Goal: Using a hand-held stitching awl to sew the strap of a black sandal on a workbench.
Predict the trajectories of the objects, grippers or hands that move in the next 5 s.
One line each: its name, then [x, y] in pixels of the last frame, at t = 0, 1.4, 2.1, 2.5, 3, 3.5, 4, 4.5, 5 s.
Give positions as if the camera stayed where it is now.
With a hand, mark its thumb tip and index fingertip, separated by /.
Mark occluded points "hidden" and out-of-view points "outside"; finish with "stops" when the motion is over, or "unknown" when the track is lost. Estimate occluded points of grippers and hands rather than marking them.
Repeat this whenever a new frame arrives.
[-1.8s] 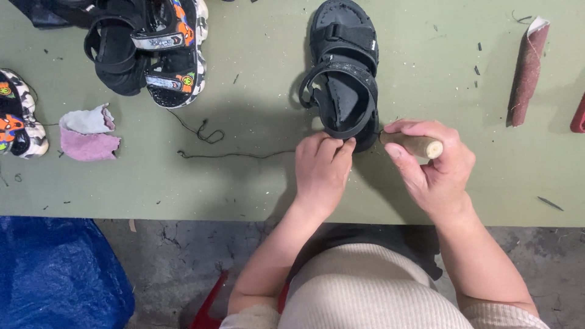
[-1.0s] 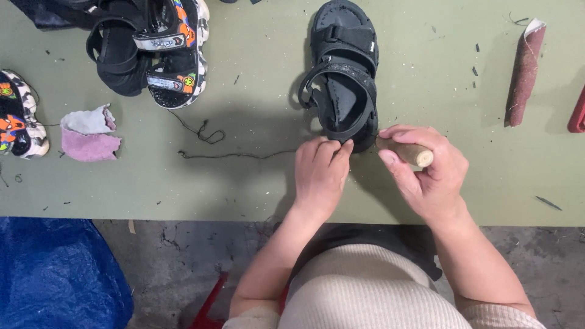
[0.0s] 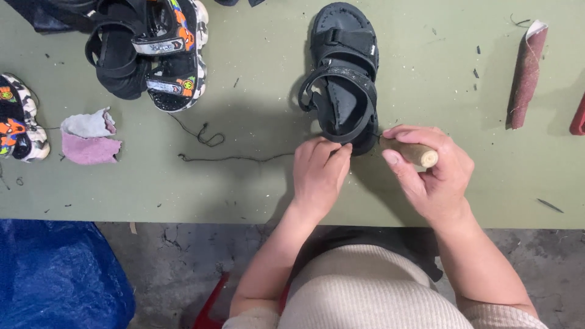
wooden-handled stitching awl: [406, 149] [431, 133] [432, 142] [437, 171] [420, 174] stops
left hand: [342, 148]/[346, 145] [343, 149]/[345, 144] [339, 147]/[348, 139] [350, 148]/[358, 138] stops
right hand: [383, 149]/[398, 138] [443, 127]/[465, 113] [442, 139]/[468, 127] [447, 178]/[471, 167] [415, 183]/[441, 176] [412, 183]/[436, 173] [419, 185]/[444, 176] [412, 180]/[435, 169] [417, 181]/[441, 170]

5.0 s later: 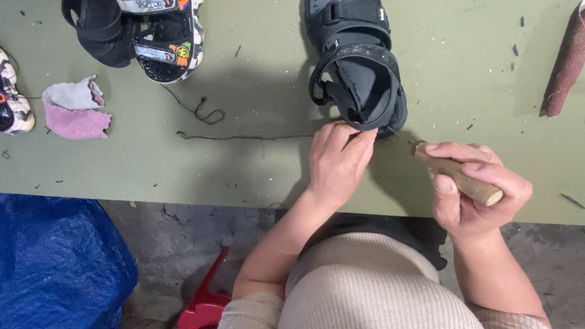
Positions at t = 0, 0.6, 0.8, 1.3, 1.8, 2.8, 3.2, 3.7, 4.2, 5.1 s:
wooden-handled stitching awl: [450, 170] [436, 163] [439, 150] [425, 153] [447, 157] [455, 158] [453, 155] [470, 150] [463, 143] [462, 167]
left hand: [365, 130]/[374, 129] [367, 129]/[375, 129] [368, 130]/[373, 130] [371, 136]/[367, 140] [364, 132]/[374, 127] [365, 123]/[376, 120] [376, 127]/[373, 135] [374, 128]/[377, 124] [369, 127]/[378, 120] [368, 123]/[373, 126]
right hand: [444, 179]/[474, 168] [430, 168]/[457, 159] [432, 147]/[464, 144] [404, 147]/[429, 141] [440, 153]/[466, 150] [453, 162]/[489, 154] [448, 159]/[481, 153] [473, 151]/[506, 146] [464, 145]/[497, 135] [464, 176]/[495, 169]

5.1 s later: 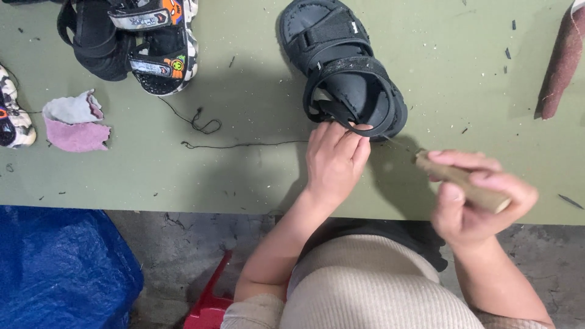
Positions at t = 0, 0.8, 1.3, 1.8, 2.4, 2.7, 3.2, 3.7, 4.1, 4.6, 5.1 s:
black sandal: [343, 69] [344, 67] [344, 70] [344, 79] [340, 80] [340, 82] stops
wooden-handled stitching awl: [451, 175] [426, 151] [451, 152] [451, 170] [441, 175] [480, 128] [466, 149] [475, 150] [498, 136] [501, 162] [475, 135]
long black thread: [247, 144] [247, 144] [247, 144] [247, 144] [247, 144] [247, 144] [247, 144] [247, 144] [267, 152] [295, 152] [332, 158]
left hand: [360, 131]/[365, 133] [356, 132]/[369, 133] [368, 136]/[369, 134] [383, 136]/[385, 136] [383, 136]/[383, 136] [381, 134]/[378, 149] [385, 140]/[387, 141] [385, 138]/[388, 137] [384, 137]/[382, 146] [381, 138]/[381, 147] [384, 176]/[385, 179]
right hand: [453, 184]/[483, 178] [413, 150]/[441, 143] [437, 150]/[479, 146] [435, 178]/[453, 165] [433, 190]/[451, 182] [532, 116]/[518, 113] [440, 152]/[467, 135] [459, 152]/[480, 135] [485, 129]/[487, 136] [486, 165]/[514, 149] [445, 134]/[460, 142]

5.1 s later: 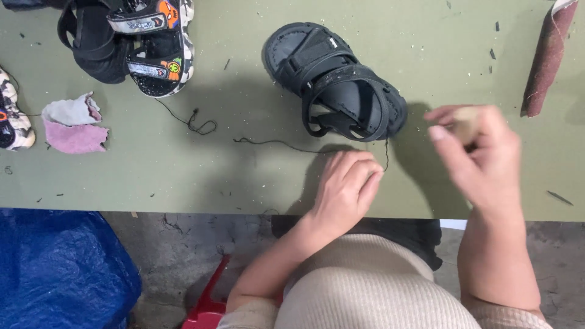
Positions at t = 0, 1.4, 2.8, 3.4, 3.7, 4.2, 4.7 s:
black sandal: [335, 80] [336, 91] [391, 97] [388, 94] [385, 94] [388, 92] [388, 89]
wooden-handled stitching awl: [463, 128] [435, 177] [389, 142] [378, 139] [383, 141] [487, 177] [409, 186]
long black thread: [324, 152] [378, 190] [293, 199] [228, 158] [209, 152] stops
left hand: [376, 169]/[377, 173] [380, 165]/[384, 150] [276, 218]/[282, 220] [121, 215]/[96, 201] [233, 163]/[217, 146] [336, 133]/[335, 135] [338, 136]/[337, 136]
right hand: [434, 128]/[449, 135] [404, 184]/[418, 177] [374, 148]/[384, 140] [363, 144]/[374, 140] [363, 150]/[363, 130] [525, 144]/[495, 159] [402, 189]/[411, 175]

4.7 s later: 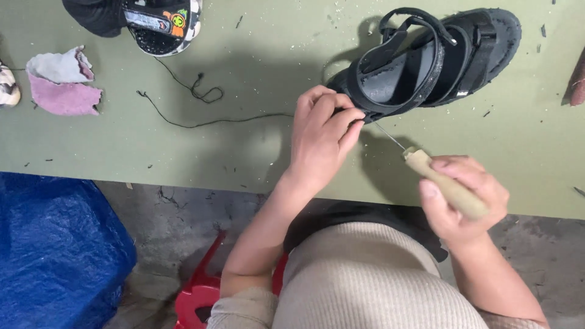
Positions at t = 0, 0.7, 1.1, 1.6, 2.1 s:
black sandal: [424, 64] [418, 66] [424, 66] [429, 60] [428, 4]
wooden-handled stitching awl: [435, 175] [422, 174] [406, 174] [449, 137] [431, 66]
long black thread: [219, 121] [219, 121] [219, 121] [225, 115] [213, 100]
left hand: [360, 115]/[360, 115] [328, 114]/[343, 115] [349, 114]/[344, 124] [359, 91]/[360, 102] [342, 51]/[353, 47]
right hand: [428, 178]/[439, 163] [412, 185]/[423, 178] [396, 190]/[397, 173] [449, 141]/[450, 131] [431, 74]/[433, 61]

